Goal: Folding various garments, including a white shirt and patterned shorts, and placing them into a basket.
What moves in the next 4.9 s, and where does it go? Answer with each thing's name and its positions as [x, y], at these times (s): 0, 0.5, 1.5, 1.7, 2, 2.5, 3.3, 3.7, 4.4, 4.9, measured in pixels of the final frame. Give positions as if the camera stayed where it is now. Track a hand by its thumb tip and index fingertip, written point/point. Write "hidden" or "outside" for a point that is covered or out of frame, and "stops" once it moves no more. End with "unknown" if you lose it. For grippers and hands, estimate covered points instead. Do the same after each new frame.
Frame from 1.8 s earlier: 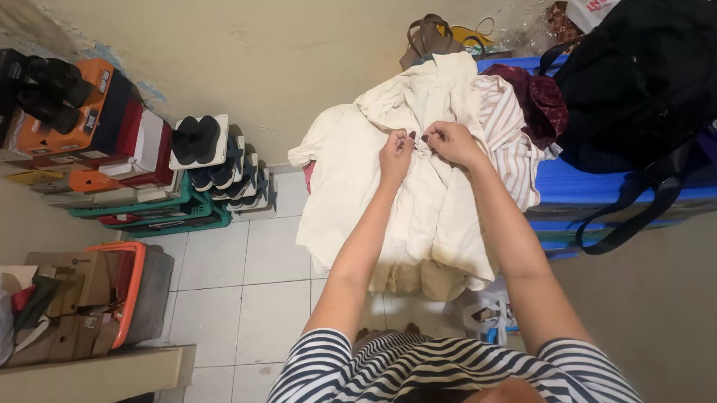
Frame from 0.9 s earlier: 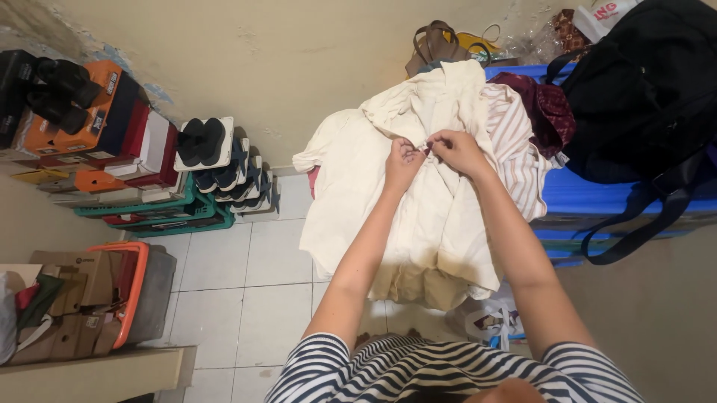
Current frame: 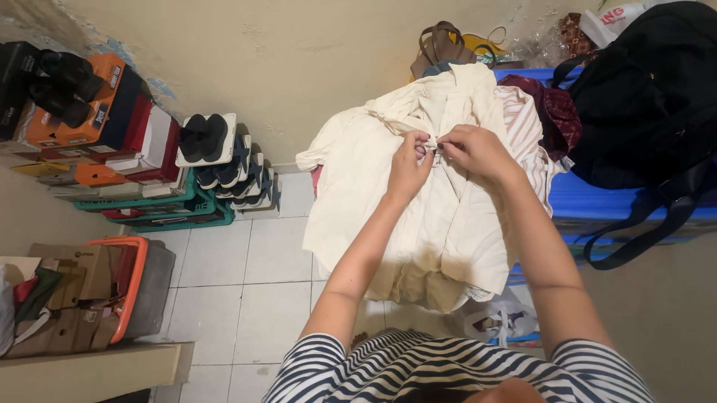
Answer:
left hand: [432, 151]/[425, 138] [430, 151]/[424, 133] [430, 148]/[413, 118] [415, 143]/[398, 115] [367, 124]/[355, 109] [386, 122]/[385, 108] [395, 162]/[402, 160] [397, 198]/[389, 179] [364, 174]/[376, 172] [346, 198]/[357, 209]
right hand: [447, 149]/[440, 143] [440, 146]/[440, 144] [443, 136]/[440, 144] [440, 136]/[440, 140] [464, 136]/[461, 131] [423, 165]/[413, 150] [421, 175]/[421, 165] [420, 169]/[416, 162] [379, 259]/[385, 210] [412, 202]/[406, 187]

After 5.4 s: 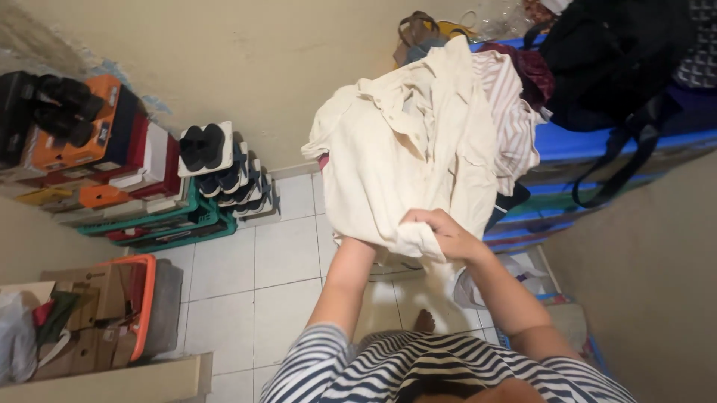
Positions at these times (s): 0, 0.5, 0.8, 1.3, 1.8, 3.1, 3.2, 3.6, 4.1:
cream white button-up shirt: [403, 154] [405, 140] [392, 141] [358, 195] [406, 219] [449, 220] [459, 224] [428, 255] [435, 253]
left hand: [416, 208]/[420, 202] [365, 189]/[369, 177] [317, 212]/[319, 195] [307, 216]/[306, 194] [395, 188]/[384, 151] [382, 183]/[368, 146] [375, 182]/[366, 149] [354, 190]/[355, 171] [339, 203]/[350, 201]
right hand: [412, 232]/[402, 230] [375, 264]/[363, 257] [348, 231]/[340, 207] [414, 159]/[409, 148] [395, 162]/[384, 164] [446, 224]/[442, 227] [456, 240]/[451, 242] [464, 264]/[457, 262] [454, 235]/[445, 234]

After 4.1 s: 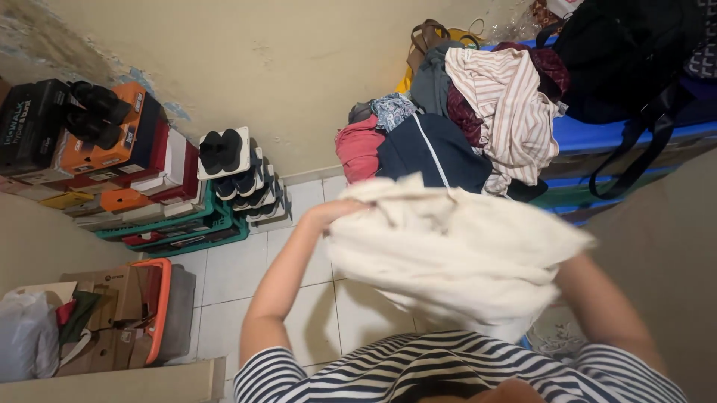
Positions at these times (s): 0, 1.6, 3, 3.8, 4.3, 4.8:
cream white button-up shirt: [454, 249] outside [444, 110] [443, 131] stops
left hand: [358, 198]/[368, 197] outside [399, 154]/[397, 132] [400, 193]/[391, 182] [391, 217]/[398, 207] [402, 210]/[395, 193]
right hand: [473, 231]/[463, 229] outside [439, 146]/[432, 127] [428, 189]/[435, 187] [439, 197]/[440, 192] [418, 209]/[420, 190]

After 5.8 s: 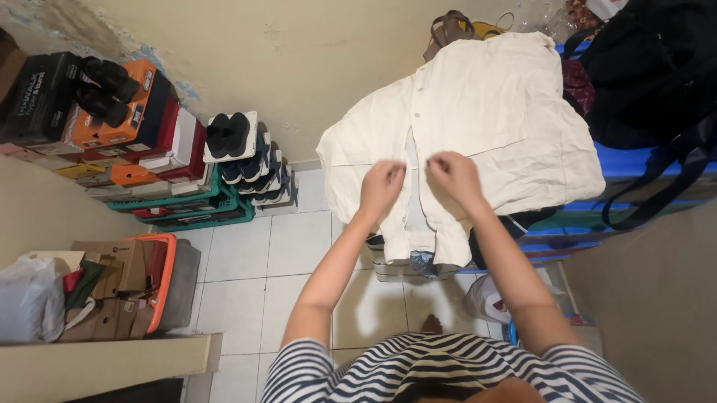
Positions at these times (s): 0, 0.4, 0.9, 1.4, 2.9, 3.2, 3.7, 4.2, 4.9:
left hand: [401, 171]/[403, 165] [403, 157]/[397, 145] [394, 162]/[398, 154] [407, 162]/[407, 161] [416, 174]/[418, 162] [414, 164]/[414, 162] [412, 157]/[415, 157] stops
right hand: [429, 164]/[430, 159] [419, 157]/[421, 152] [417, 163]/[414, 160] [420, 160]/[419, 157] [431, 164]/[429, 160] [430, 164]/[427, 162] [422, 162]/[418, 159] [422, 164]/[420, 160] [408, 162]/[418, 164]

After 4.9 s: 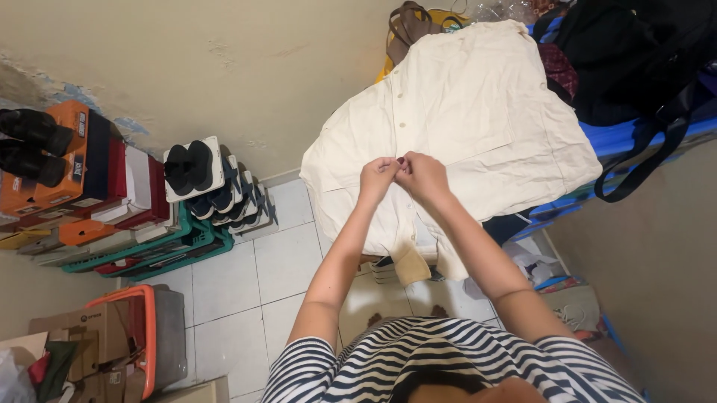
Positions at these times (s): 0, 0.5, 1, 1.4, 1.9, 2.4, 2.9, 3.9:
left hand: [397, 162]/[400, 160] [394, 160]/[396, 161] [398, 165]/[397, 162] [394, 165]/[397, 160] [400, 166]/[405, 162] [401, 164]/[405, 159] [415, 223]/[413, 206] [418, 209]/[417, 205]
right hand: [394, 172]/[405, 171] [406, 166]/[405, 161] [404, 170]/[406, 167] [405, 171]/[406, 166] [406, 173]/[409, 168] [411, 161]/[412, 159] [435, 226]/[437, 197] [435, 213]/[428, 206]

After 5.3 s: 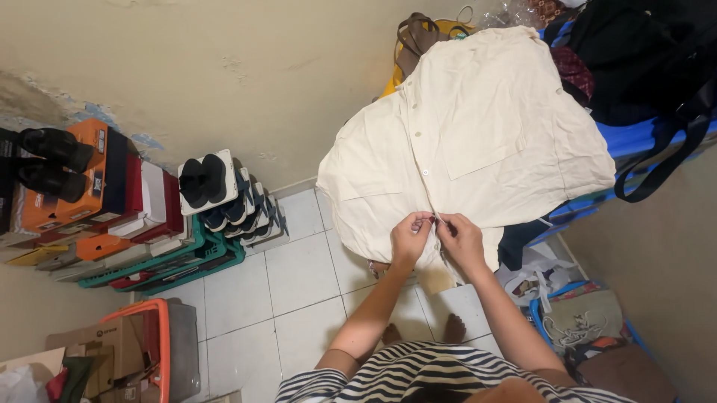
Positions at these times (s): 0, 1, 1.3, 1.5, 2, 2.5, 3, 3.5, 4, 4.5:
cream white button-up shirt: [465, 148] [461, 146] [461, 146] [466, 147] [462, 151] [459, 147] [459, 142] [458, 143] [459, 142] [447, 142]
left hand: [428, 220]/[429, 214] [421, 210]/[421, 208] [422, 210]/[420, 210] [425, 210]/[425, 209] [422, 212]/[418, 212] [417, 214]/[411, 205] [419, 212]/[412, 198] [439, 275]/[435, 248] [419, 237]/[421, 229] [451, 197]/[444, 165]
right hand: [440, 224]/[440, 215] [429, 220]/[429, 215] [433, 218]/[435, 211] [437, 220]/[437, 212] [434, 224]/[434, 218] [429, 213]/[429, 210] [432, 205]/[431, 203] [469, 238]/[465, 229] [451, 255]/[451, 255] [459, 210]/[466, 183]

